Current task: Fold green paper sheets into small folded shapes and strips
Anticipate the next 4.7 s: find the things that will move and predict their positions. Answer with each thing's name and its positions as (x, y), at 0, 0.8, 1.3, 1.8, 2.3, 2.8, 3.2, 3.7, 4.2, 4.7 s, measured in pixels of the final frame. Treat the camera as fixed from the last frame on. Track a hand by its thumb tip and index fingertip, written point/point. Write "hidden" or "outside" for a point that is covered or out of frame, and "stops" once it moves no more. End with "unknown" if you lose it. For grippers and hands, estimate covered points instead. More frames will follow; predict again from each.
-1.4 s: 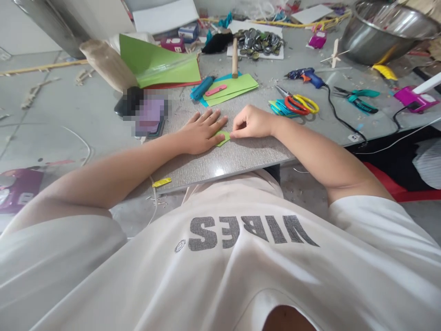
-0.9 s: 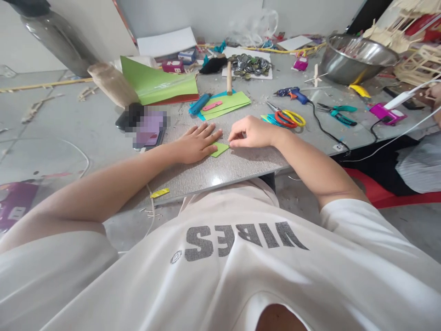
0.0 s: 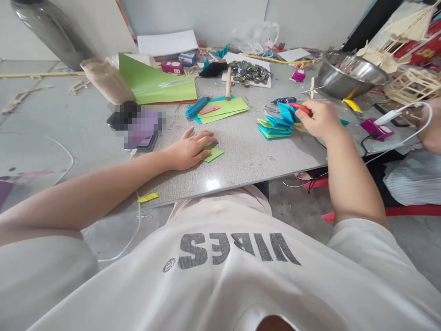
small folded green paper piece: (213, 154) (213, 155) (214, 155) (215, 155) (215, 155) (215, 155) (215, 155) (225, 186) (223, 150) (222, 148)
stack of folded blue and green papers: (276, 127) (276, 127) (276, 127) (268, 128) (265, 132) (264, 134) (251, 142) (228, 142) (231, 155) (234, 152)
red and yellow handled scissors: (300, 110) (284, 127) (284, 127) (284, 127) (277, 129) (283, 131) (290, 128) stops
left hand: (210, 149)/(216, 143) (211, 151)/(216, 144) (211, 151)/(216, 144) (210, 151)/(217, 144) (212, 152)/(217, 144) (212, 153)/(217, 144) (212, 153)/(214, 140) (210, 189)/(203, 194) (214, 154)/(219, 142) (227, 164)/(221, 131)
right hand: (293, 115)/(298, 119) (294, 109)/(301, 112) (290, 106)/(294, 104) (271, 142)/(278, 128) (259, 137)/(274, 130) (269, 150)/(274, 136) (256, 153)/(256, 141) (232, 155)/(233, 145) (225, 165)/(229, 153) (222, 151)/(229, 138)

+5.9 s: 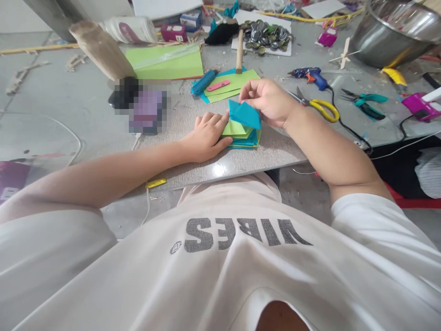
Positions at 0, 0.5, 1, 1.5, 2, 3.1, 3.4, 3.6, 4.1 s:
stack of folded blue and green papers: (243, 136) (237, 139) (239, 138) (235, 142) (227, 135) (208, 129) (210, 124) (210, 124) (204, 122)
left hand: (231, 138)/(232, 115) (235, 150)/(229, 130) (231, 147)/(230, 134) (221, 148)/(224, 140) (213, 141)/(212, 140) (203, 140)/(200, 117) (201, 138)/(195, 111) (204, 137)/(196, 107) (199, 136)/(189, 113)
right hand: (228, 103)/(242, 103) (232, 126)/(230, 127) (250, 161)/(228, 118) (237, 148)/(211, 123) (231, 128)/(218, 118) (217, 131)/(199, 116) (220, 128)/(209, 98) (219, 129)/(211, 99) (215, 126)/(208, 100)

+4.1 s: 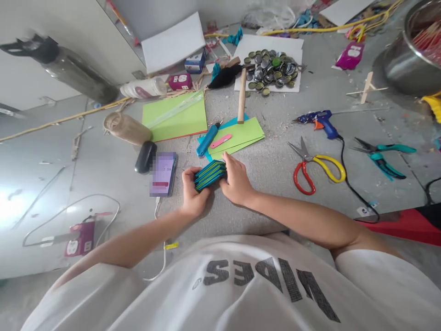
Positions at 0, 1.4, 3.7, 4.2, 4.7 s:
stack of folded blue and green papers: (210, 175) (230, 193) (267, 179) stops
narrow green paper sheet: (238, 135) (238, 135) (242, 136) (204, 124) (209, 186)
left hand: (207, 190)/(197, 173) (221, 198)/(222, 204) (230, 138)/(232, 141) (195, 107)/(186, 119) (210, 182)/(206, 169)
right hand: (220, 178)/(213, 153) (272, 175)/(270, 168) unknown

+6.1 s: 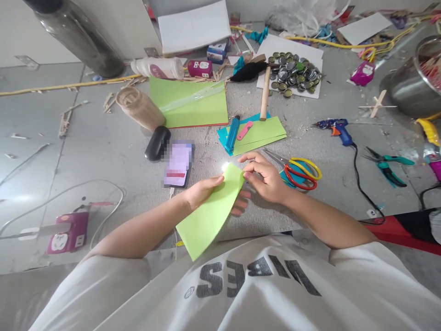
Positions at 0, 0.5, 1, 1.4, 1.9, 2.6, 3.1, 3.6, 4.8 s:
narrow green paper sheet: (211, 211) (228, 199) (226, 206) (227, 196) (220, 190) (221, 185) (226, 182) (228, 183) (231, 181)
left hand: (228, 182)/(244, 182) (232, 207)/(242, 180) (241, 202)/(241, 195) (243, 189)/(239, 195) (240, 197)/(234, 187) (230, 202)/(230, 205) (224, 193)/(223, 199) (222, 195)/(221, 201) (221, 195)/(219, 202)
right hand: (243, 174)/(241, 180) (247, 172)/(245, 178) (236, 170)/(240, 178) (236, 171)/(240, 164) (238, 183)/(233, 188) (242, 184)/(244, 190) (243, 186)/(249, 192) (245, 184)/(247, 191) (238, 187)/(242, 197)

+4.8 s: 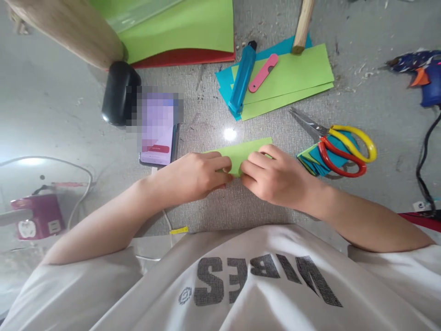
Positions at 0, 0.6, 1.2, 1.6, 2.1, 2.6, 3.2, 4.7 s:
narrow green paper sheet: (236, 157) (231, 155) (230, 149) (235, 155) (247, 197) (248, 200) (250, 205) (249, 202)
left hand: (222, 175)/(220, 183) (211, 163)/(209, 177) (192, 156)/(195, 165) (186, 171)/(192, 178) (233, 226)/(225, 222) (229, 227)/(228, 224) (217, 217)/(219, 223) (214, 217)/(224, 217)
right hand: (246, 168)/(249, 179) (248, 160)/(250, 176) (250, 159)/(249, 170) (255, 166)/(258, 175) (277, 212)/(270, 205) (284, 212)/(280, 203) (284, 216)/(282, 220) (282, 212)/(270, 215)

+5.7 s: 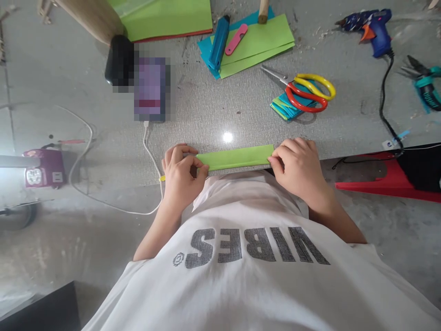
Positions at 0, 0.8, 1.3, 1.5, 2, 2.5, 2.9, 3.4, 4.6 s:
narrow green paper sheet: (235, 157) (236, 162) (235, 161) (235, 161) (238, 165) (237, 165) (241, 165) (239, 167) (240, 65)
left hand: (200, 163)/(200, 169) (204, 172)/(207, 177) (197, 165)/(197, 171) (197, 167)/(206, 171) (206, 169)/(205, 175) (204, 166)/(212, 164) (224, 170)/(235, 168) (226, 171)/(233, 168) (239, 98)/(215, 140)
right hand: (273, 155)/(273, 164) (273, 162)/(270, 169) (273, 155)/(273, 163) (271, 154)/(269, 159) (270, 163)/(267, 169) (269, 158)/(276, 166) (271, 158)/(268, 161) (249, 166)/(245, 168) (204, 84)/(218, 94)

